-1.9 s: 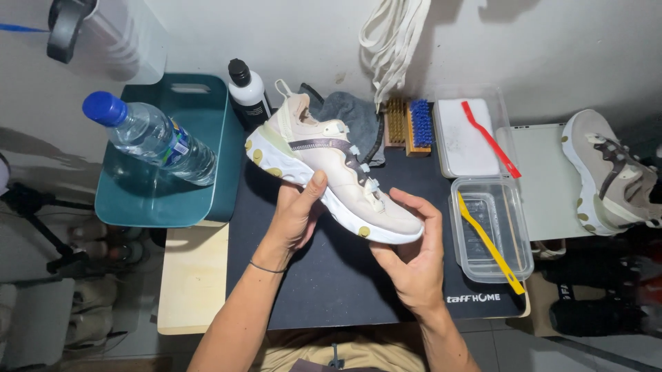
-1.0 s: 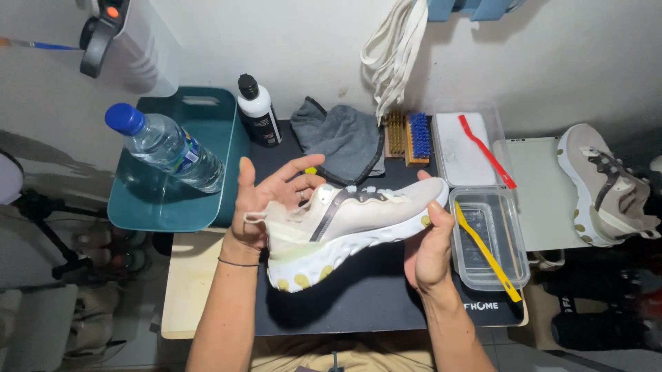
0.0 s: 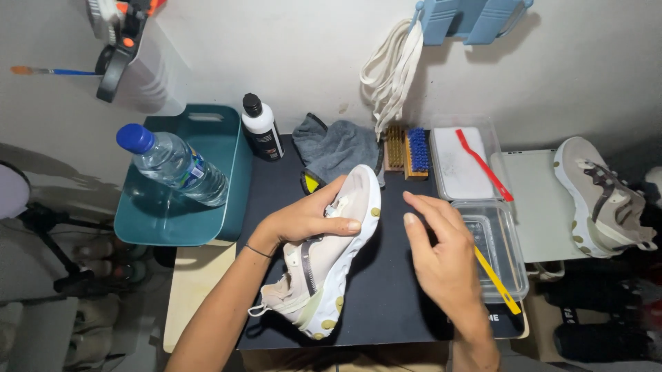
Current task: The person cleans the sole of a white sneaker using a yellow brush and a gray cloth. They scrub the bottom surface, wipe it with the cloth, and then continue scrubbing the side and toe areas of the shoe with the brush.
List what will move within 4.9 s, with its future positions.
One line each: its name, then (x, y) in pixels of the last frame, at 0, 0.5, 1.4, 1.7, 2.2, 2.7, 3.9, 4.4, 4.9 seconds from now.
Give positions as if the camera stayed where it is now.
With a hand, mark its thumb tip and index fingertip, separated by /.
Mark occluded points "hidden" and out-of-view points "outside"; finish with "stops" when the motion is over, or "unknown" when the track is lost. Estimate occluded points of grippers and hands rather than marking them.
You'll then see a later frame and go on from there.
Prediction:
white and beige sneaker: (326, 253) (329, 257) (329, 258) (326, 258) (324, 260) (316, 264) (314, 271) (318, 272) (300, 270)
yellow long-handled brush: (489, 270) (483, 252) (488, 252) (486, 253) (498, 266) (424, 220) (368, 175) (371, 172) (375, 186)
left hand: (357, 225)/(368, 186) (356, 221)/(364, 185) (356, 222)/(362, 173) (356, 222)/(362, 176) (350, 221)/(356, 176) (342, 225)/(345, 178) (350, 262)/(354, 176) (354, 264)/(358, 180) (340, 270)/(356, 185)
right hand: (412, 218)/(405, 196) (479, 260)/(482, 244) (488, 259)/(484, 237) (486, 263)/(484, 244) (521, 271)/(487, 249) (414, 221)/(409, 208) (366, 169)/(384, 128) (368, 167)/(396, 114) (369, 179)/(394, 126)

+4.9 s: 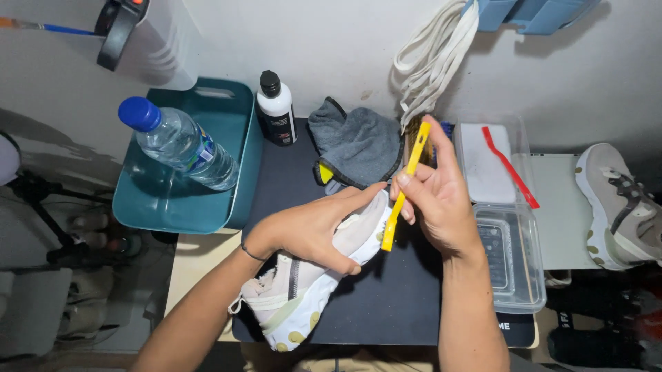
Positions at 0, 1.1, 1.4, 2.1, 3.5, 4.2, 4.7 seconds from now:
white and beige sneaker: (316, 269) (305, 259) stops
yellow long-handled brush: (405, 186) (417, 184) (411, 195) (415, 186) (431, 198) (436, 195) (431, 201)
left hand: (360, 274)/(380, 180) (341, 273)/(356, 217) (342, 274)/(355, 220) (349, 277)/(354, 229) stops
right hand: (397, 177)/(429, 119) (418, 171)/(458, 135) (407, 184)/(443, 136) (413, 175)/(451, 129) (434, 185)/(492, 150) (439, 185)/(501, 157) (431, 192)/(498, 159)

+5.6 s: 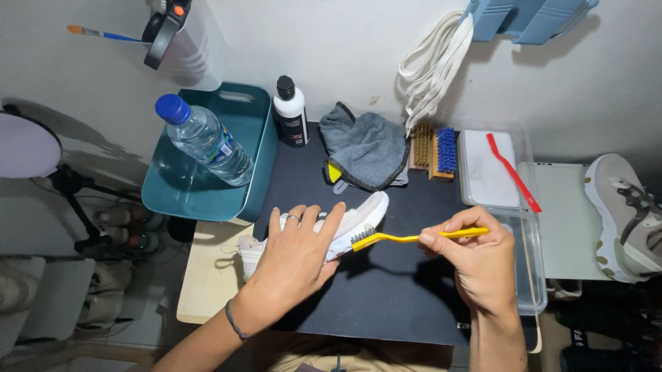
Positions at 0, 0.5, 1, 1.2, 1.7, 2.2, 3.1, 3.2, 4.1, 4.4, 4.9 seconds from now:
white and beige sneaker: (312, 240) (314, 242) (325, 252) (327, 251) (327, 253) (327, 252) stops
yellow long-handled brush: (420, 238) (403, 258) (436, 242) (450, 230) (445, 222) (443, 218) (438, 239) (433, 242) (438, 251) (440, 246) (447, 231)
left hand: (334, 263)/(340, 206) (324, 262)/(340, 216) (325, 266)/(355, 231) (326, 264)/(344, 225) (320, 245)/(344, 228) (318, 247)/(344, 228) (318, 251)/(343, 227) (318, 250)/(343, 228) (323, 251)/(344, 227) (321, 255)/(344, 228) (323, 262)/(346, 228)
right hand: (422, 236)/(447, 234) (412, 263)/(394, 256) (419, 242)/(431, 248) (431, 227)/(438, 235) (428, 222)/(431, 223) (421, 226)/(424, 233) (403, 234)/(415, 244) (399, 238)/(408, 245) (404, 247)/(414, 254) (408, 240)/(416, 249) (418, 229)/(420, 234)

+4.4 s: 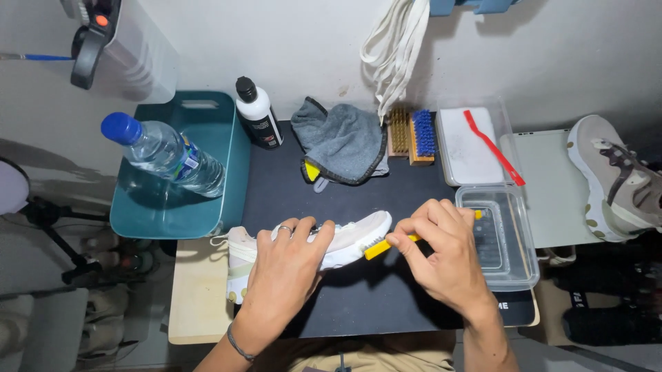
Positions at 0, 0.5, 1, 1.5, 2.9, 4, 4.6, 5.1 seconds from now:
yellow long-handled brush: (422, 235) (428, 218) (427, 212) (426, 221) (412, 237) (418, 225) (444, 209) (443, 205)
left hand: (306, 258)/(326, 227) (310, 264)/(327, 228) (309, 264)/(327, 228) (315, 266)/(325, 228) (317, 267)/(325, 228) (309, 260)/(326, 227) (306, 262)/(325, 228) (310, 267)/(326, 230)
right hand: (389, 233)/(399, 241) (399, 220)/(402, 225) (400, 214)/(404, 224) (391, 218)/(401, 229) (375, 236)/(386, 245) (370, 228)/(394, 233) (408, 206)/(419, 215) (409, 202)/(418, 213)

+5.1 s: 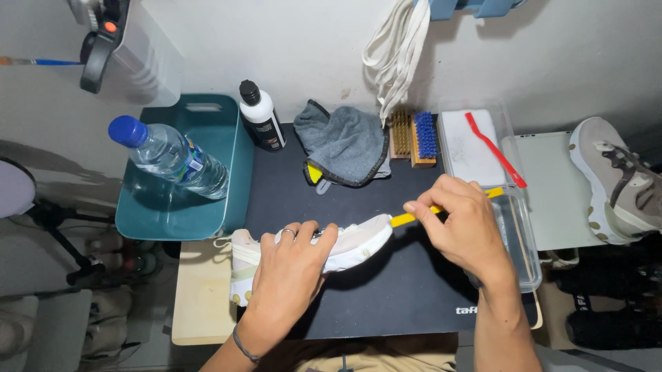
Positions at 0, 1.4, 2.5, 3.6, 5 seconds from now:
white and beige sneaker: (310, 253) (310, 254) (332, 252) stops
yellow long-handled brush: (445, 208) (448, 211) (435, 235) (450, 241) (435, 254)
left hand: (312, 269)/(328, 232) (317, 274)/(325, 230) (339, 291)/(319, 235) (339, 293)/(321, 237) (334, 288)/(321, 236)
right hand: (410, 204)/(419, 216) (415, 207)/(431, 208) (426, 242)/(390, 237) (439, 255)/(405, 236) (421, 258)/(393, 242)

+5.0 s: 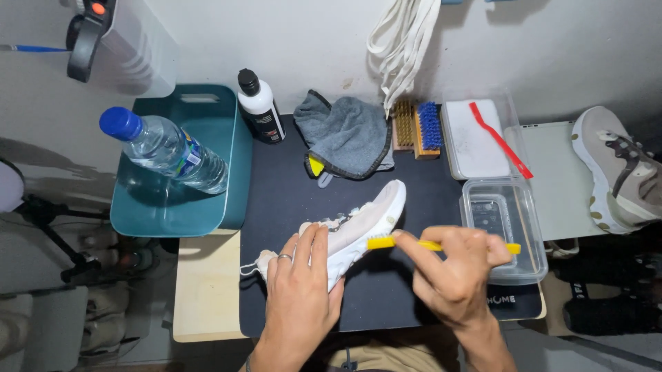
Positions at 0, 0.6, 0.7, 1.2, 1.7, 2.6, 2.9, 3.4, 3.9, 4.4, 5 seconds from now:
yellow long-handled brush: (443, 246) (437, 244) (425, 248) (439, 248) (427, 230) (406, 225) (429, 208) (434, 223) (447, 227) (441, 230) (442, 208)
right hand: (428, 251)/(399, 234) (417, 243)/(395, 231) (417, 259)/(389, 240) (430, 250)/(393, 241) (424, 241)/(388, 243) (402, 233)/(373, 241) (423, 223)/(391, 224) (428, 234)/(392, 230) (435, 242)/(402, 224) (429, 240)/(394, 223) (431, 221)/(400, 215)

